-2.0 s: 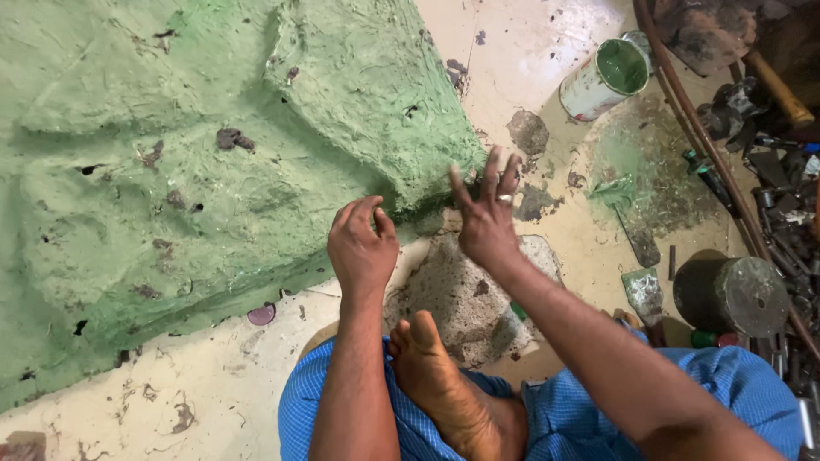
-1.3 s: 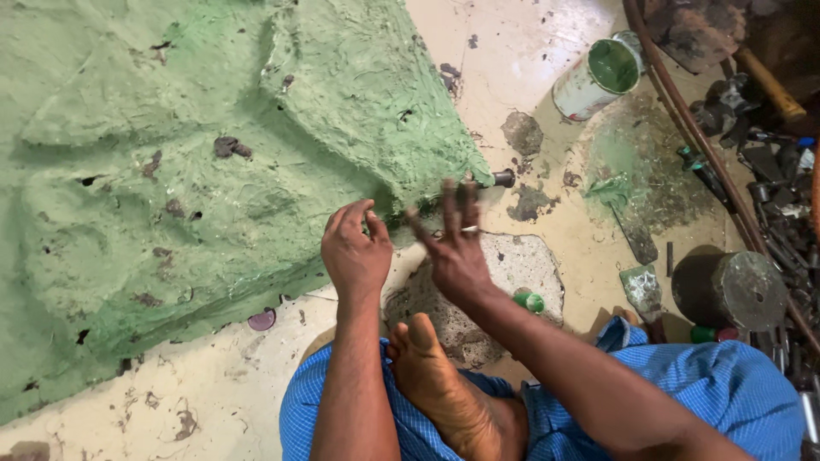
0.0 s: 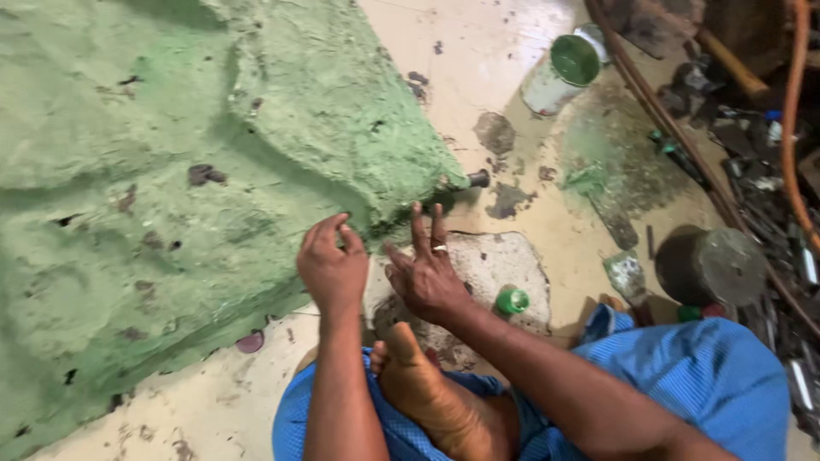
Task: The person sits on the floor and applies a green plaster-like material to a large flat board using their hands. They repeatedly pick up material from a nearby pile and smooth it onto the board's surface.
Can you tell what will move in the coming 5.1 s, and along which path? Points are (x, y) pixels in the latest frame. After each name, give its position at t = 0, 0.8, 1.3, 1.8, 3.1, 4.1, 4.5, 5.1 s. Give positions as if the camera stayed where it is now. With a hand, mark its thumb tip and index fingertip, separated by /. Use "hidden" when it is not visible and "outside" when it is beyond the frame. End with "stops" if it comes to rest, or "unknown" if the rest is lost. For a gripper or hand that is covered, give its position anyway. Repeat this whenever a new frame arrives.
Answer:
dab of green putty: (579, 183) (600, 183) (492, 179) (385, 225) hidden hidden hidden hidden
left hand: (341, 227)/(340, 215) (342, 230)/(343, 217) (336, 226)/(336, 214) (331, 222)/(329, 210) (331, 224)/(330, 211) (287, 227)/(286, 212) (293, 225)/(291, 211) (296, 226)/(297, 212)
right hand: (393, 269)/(388, 240) (591, 203)/(599, 177) (493, 212)/(491, 170) (372, 268)/(385, 221) (394, 266)/(377, 244) (367, 264)/(356, 231) (410, 262)/(381, 229) (412, 247)/(359, 224)

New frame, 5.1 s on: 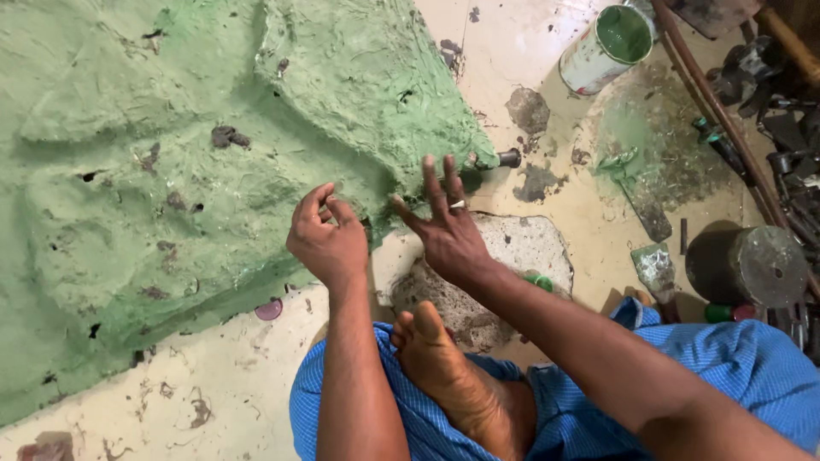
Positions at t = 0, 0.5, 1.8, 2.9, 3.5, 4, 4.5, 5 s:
right hand: (439, 235)/(387, 209) (436, 217)/(414, 235) (375, 212)/(355, 177) (555, 196)/(552, 176) (620, 204)/(644, 161) (435, 235)/(429, 192) (410, 251)/(419, 205) (398, 259)/(403, 210)

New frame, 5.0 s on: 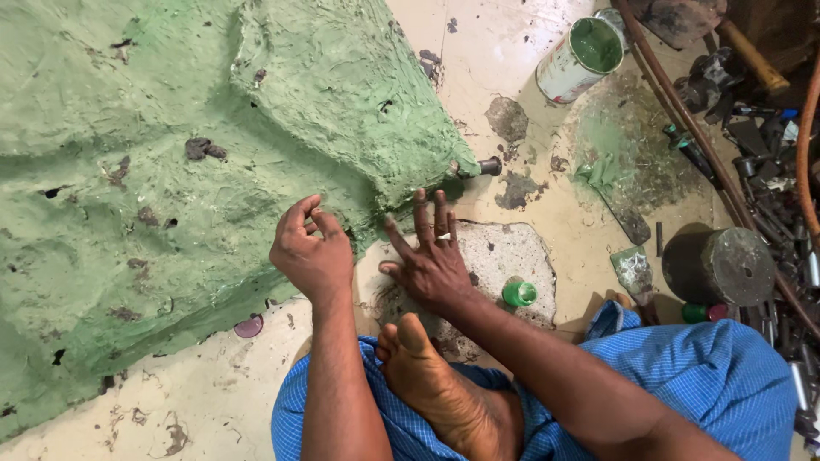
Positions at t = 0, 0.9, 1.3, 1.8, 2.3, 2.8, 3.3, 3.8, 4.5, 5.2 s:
right hand: (384, 264)/(389, 214) (394, 244)/(393, 205) (394, 252)/(391, 215) (406, 254)/(400, 219) (420, 247)/(417, 209) (425, 243)/(422, 208) (427, 247)/(425, 211) (412, 263)/(410, 230) (400, 249)/(401, 213) (381, 262)/(380, 228)

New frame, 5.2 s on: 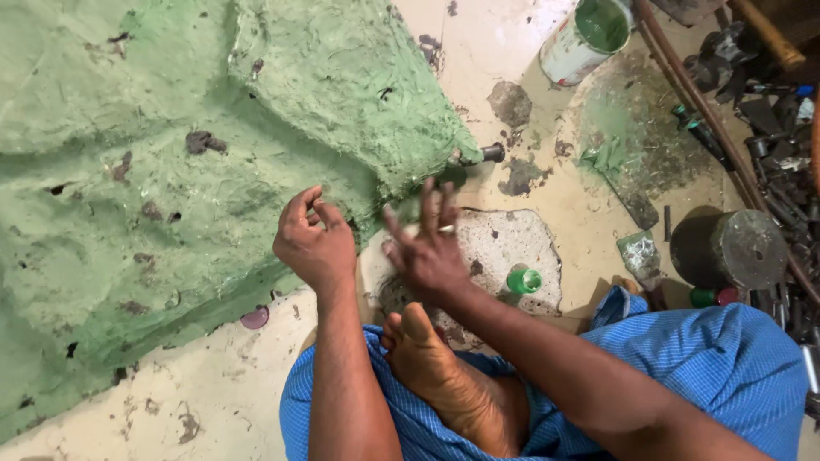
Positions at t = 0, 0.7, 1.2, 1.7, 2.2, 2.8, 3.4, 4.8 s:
left hand: (315, 209)/(316, 195) (315, 208)/(316, 192) (314, 209)/(315, 192) (313, 210)/(314, 195) (312, 211)/(313, 197) (313, 213)/(313, 198) (314, 211)/(314, 195) (248, 222)/(246, 205)
right hand: (381, 254)/(380, 220) (372, 267)/(361, 236) (401, 247)/(396, 208) (423, 236)/(419, 198) (435, 225)/(426, 187) (434, 225)/(426, 187) (443, 205)/(432, 171) (431, 244)/(408, 207)

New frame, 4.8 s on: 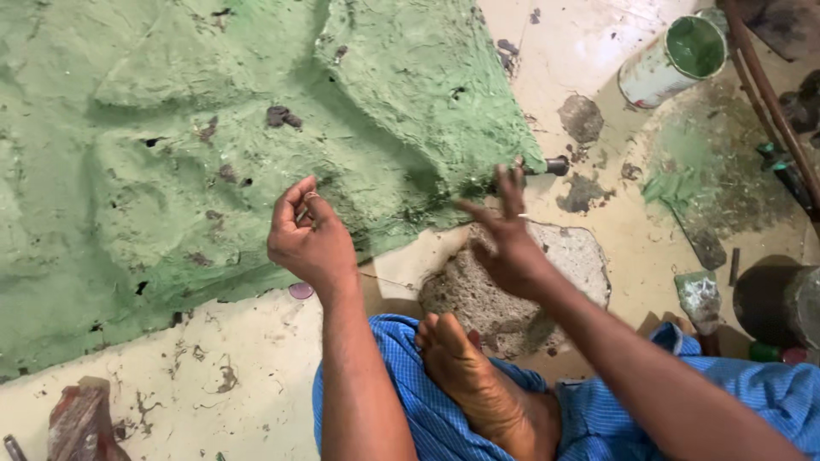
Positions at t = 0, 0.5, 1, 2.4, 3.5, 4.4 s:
left hand: (308, 195)/(308, 179) (309, 191)/(311, 172) (316, 192)/(319, 175) (323, 192)/(325, 174) stops
right hand: (476, 244)/(460, 203) (458, 236)/(422, 214) (432, 251)/(396, 229) (470, 226)/(417, 201) (437, 257)/(390, 236) (434, 264)/(395, 235)

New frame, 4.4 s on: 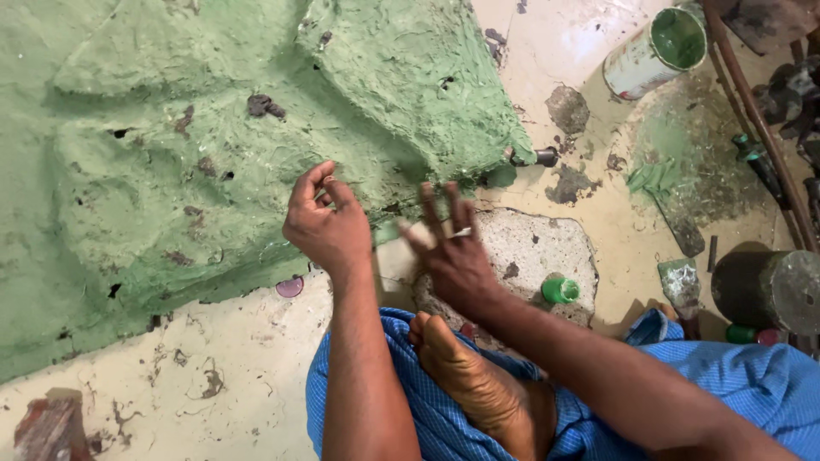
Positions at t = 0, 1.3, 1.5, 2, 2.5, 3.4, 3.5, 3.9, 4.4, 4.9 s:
left hand: (328, 180)/(329, 160) (331, 179)/(333, 161) (330, 179)/(333, 162) (330, 181)/(332, 165) (330, 181)/(333, 164) (326, 182)/(328, 163) (327, 182)/(329, 164) (314, 181)/(315, 162) (280, 188)/(282, 170) (276, 190)/(276, 172)
right hand: (435, 252)/(396, 223) (453, 234)/(413, 202) (459, 225)/(409, 199) (467, 228)/(419, 198) (465, 240)/(422, 206) (399, 251)/(392, 217) (397, 253)/(390, 216) (389, 261)/(390, 222) (385, 261)/(363, 235) (381, 251)/(358, 216)

